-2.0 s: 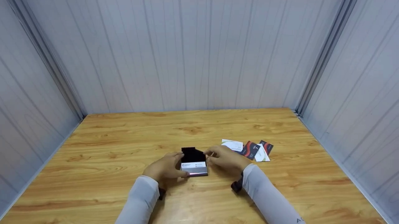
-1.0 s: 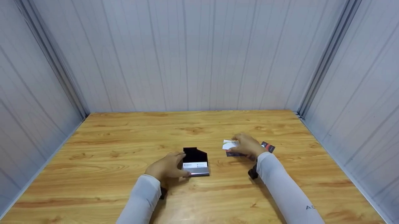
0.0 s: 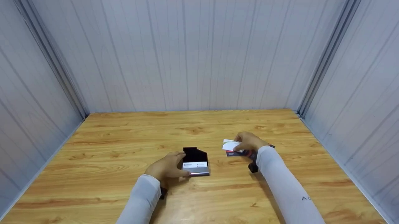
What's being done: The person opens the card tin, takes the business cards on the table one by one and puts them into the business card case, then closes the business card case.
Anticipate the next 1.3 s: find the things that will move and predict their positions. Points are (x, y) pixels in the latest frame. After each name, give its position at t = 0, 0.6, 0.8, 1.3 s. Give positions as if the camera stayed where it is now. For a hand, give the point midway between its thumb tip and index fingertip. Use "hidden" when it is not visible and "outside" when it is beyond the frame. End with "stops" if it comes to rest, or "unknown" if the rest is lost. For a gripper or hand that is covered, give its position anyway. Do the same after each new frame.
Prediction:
right hand: (232, 145) (231, 140) (230, 139) (226, 137)

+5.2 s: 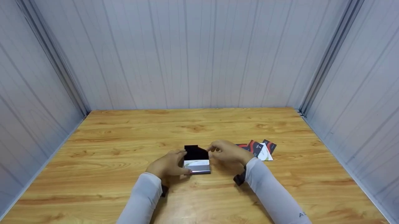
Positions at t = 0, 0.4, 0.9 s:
right hand: (207, 152) (223, 144) (241, 141)

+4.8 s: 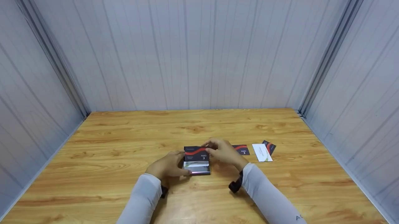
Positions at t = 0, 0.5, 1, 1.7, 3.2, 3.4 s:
dark business card with red wave: (196, 154) (196, 159) (196, 160) (196, 164) stops
right hand: (202, 147) (200, 152) (200, 154) (201, 160) (222, 144) (228, 143)

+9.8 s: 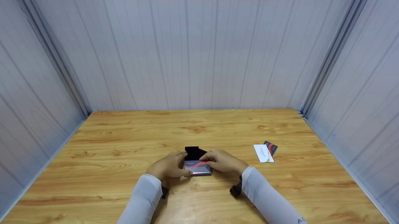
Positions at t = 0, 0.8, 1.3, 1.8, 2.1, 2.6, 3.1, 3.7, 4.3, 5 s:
white business card with green corner: (264, 153) (264, 153) (264, 153) (264, 153) (264, 153) (262, 153) (263, 153) (261, 149) (256, 146) (246, 143)
right hand: (201, 161) (202, 161) (209, 155) (234, 142) (247, 139) (258, 147) (260, 147) (258, 143) (254, 142) (248, 138)

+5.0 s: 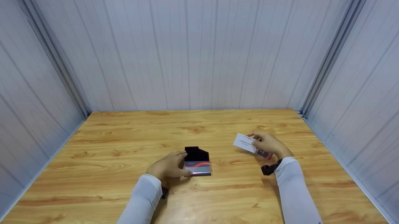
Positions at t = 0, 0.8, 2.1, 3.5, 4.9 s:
white business card with green corner: (246, 143) (219, 147) (197, 160) stops
right hand: (247, 138) (221, 141) (201, 154) (201, 159) (251, 139)

